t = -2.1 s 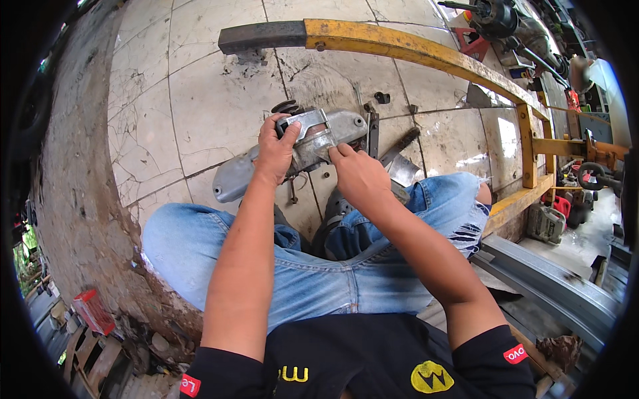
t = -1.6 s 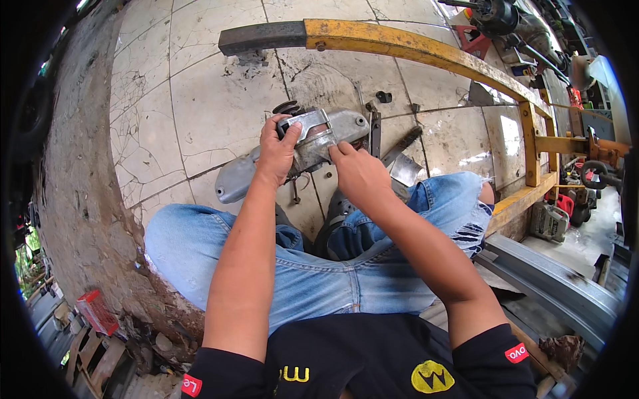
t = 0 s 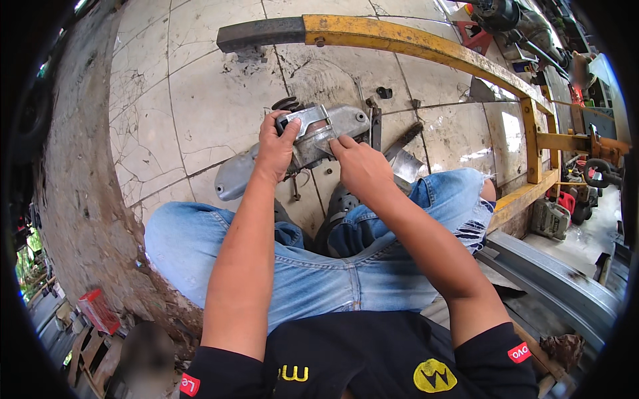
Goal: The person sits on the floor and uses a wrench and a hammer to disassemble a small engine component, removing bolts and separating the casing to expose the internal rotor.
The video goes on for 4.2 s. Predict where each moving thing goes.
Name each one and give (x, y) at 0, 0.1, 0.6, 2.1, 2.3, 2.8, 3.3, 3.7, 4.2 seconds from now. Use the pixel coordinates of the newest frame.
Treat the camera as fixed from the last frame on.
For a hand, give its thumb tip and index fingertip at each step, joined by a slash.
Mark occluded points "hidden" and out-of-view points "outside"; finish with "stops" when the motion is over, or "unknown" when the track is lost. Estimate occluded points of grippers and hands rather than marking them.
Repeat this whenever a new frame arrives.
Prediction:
metal scraper with dark handle: (327, 146) (327, 143) (327, 145) (362, 132) (351, 142) (327, 143) (325, 141) (330, 146) (329, 137)
left hand: (296, 120)/(290, 115) (296, 116)/(290, 112) (297, 117)/(291, 112) (293, 113)/(286, 106) (291, 110)/(284, 104) (292, 109)/(285, 104) (294, 109)/(288, 104) stops
right hand: (346, 160)/(338, 148) (345, 160)/(338, 148) (348, 160)/(335, 142) (360, 141)/(364, 128) (352, 151)/(355, 138) (327, 157)/(330, 142) (327, 151)/(332, 145) (330, 152)/(333, 140) (331, 145)/(333, 135)

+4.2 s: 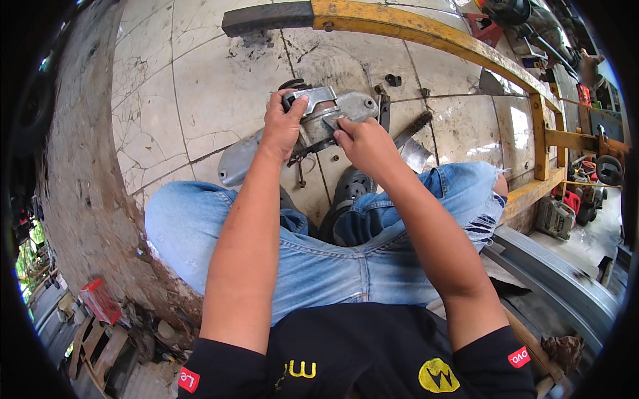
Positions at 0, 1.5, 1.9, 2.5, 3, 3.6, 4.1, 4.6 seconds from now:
metal scraper with dark handle: (336, 127) (386, 150) (391, 155) (402, 164) stops
thin-handled cleaning brush: hidden hidden (378, 130) (377, 94) (387, 95) (397, 101) (385, 103) (396, 113)
right hand: (338, 134)/(340, 124) (377, 133)/(381, 132) (372, 132)/(377, 131) (360, 97)/(362, 95) (369, 97)/(373, 95) (380, 99)/(383, 96) (371, 103)/(374, 100) (378, 108)/(383, 107)

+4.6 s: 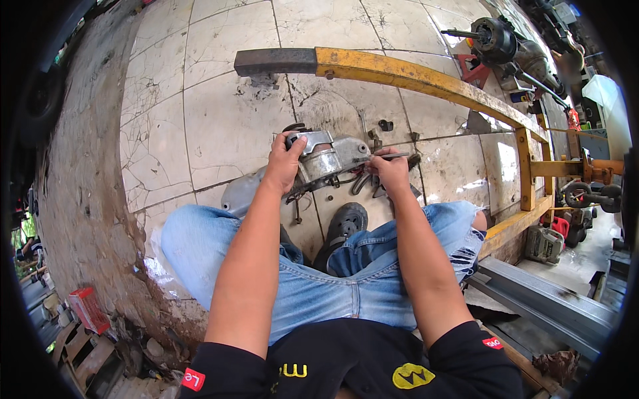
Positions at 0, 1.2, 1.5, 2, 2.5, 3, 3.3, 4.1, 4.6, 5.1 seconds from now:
silver alternator with pulley and bracket: (316, 156) (312, 156) (313, 155) (318, 156) (313, 162) stops
thin-handled cleaning brush: (383, 158) (378, 150) (378, 161) (372, 165) (385, 164) (364, 162) (365, 159) (362, 161) (374, 156) (368, 160)
left hand: (300, 138)/(297, 136) (299, 138)/(295, 136) (299, 138)/(294, 135) (301, 139)/(296, 136) (297, 149)/(291, 141) (293, 159)/(286, 149) (291, 162)/(285, 152) (292, 158)/(286, 148) stops
right hand: (368, 153)/(372, 152) (366, 148)/(369, 149) (362, 159)/(365, 160) (360, 164)/(363, 165) (365, 162)/(367, 161) (353, 164)/(355, 161) (351, 163)/(353, 159) (351, 159)/(354, 157) stops

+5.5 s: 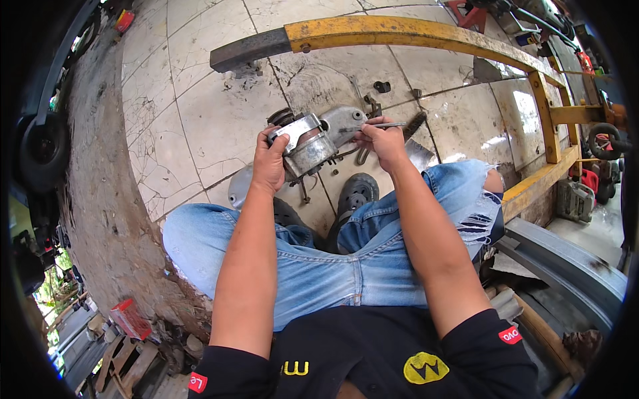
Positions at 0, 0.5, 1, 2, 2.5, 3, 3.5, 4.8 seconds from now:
thin-handled cleaning brush: (374, 127) (349, 126) (362, 118) (353, 120) (370, 111) (358, 116) (358, 111) (370, 123)
right hand: (356, 124)/(359, 122) (337, 126)/(340, 124) (344, 121)/(347, 119) (345, 118)/(348, 116) (348, 112)/(351, 111) (344, 118)/(347, 118) (341, 115)/(345, 114) (352, 128)/(355, 123)

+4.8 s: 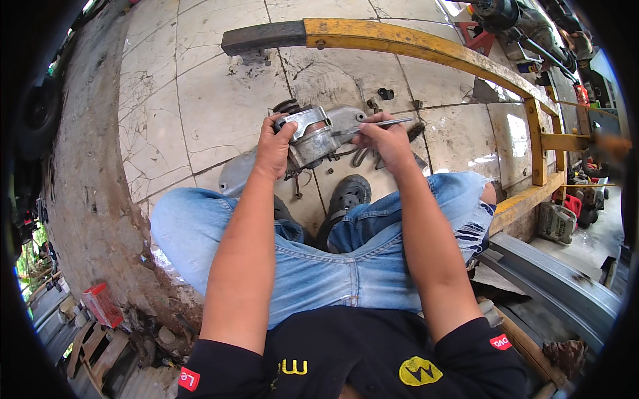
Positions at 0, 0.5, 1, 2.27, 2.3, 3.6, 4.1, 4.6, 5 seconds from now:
metal scraper with dark handle: hidden (397, 174) (383, 162) (331, 152) (330, 152) (329, 143) (329, 143) (331, 144) (329, 149)
thin-handled cleaning brush: (379, 125) (395, 129) (391, 146) stops
right hand: (360, 128)/(363, 124) (382, 143)/(390, 139) (390, 164)/(400, 156) (332, 161)/(338, 149) (331, 161)/(337, 149) (329, 151)/(333, 147) (329, 151)/(333, 145) (330, 150)/(333, 143) (331, 154)/(334, 150)

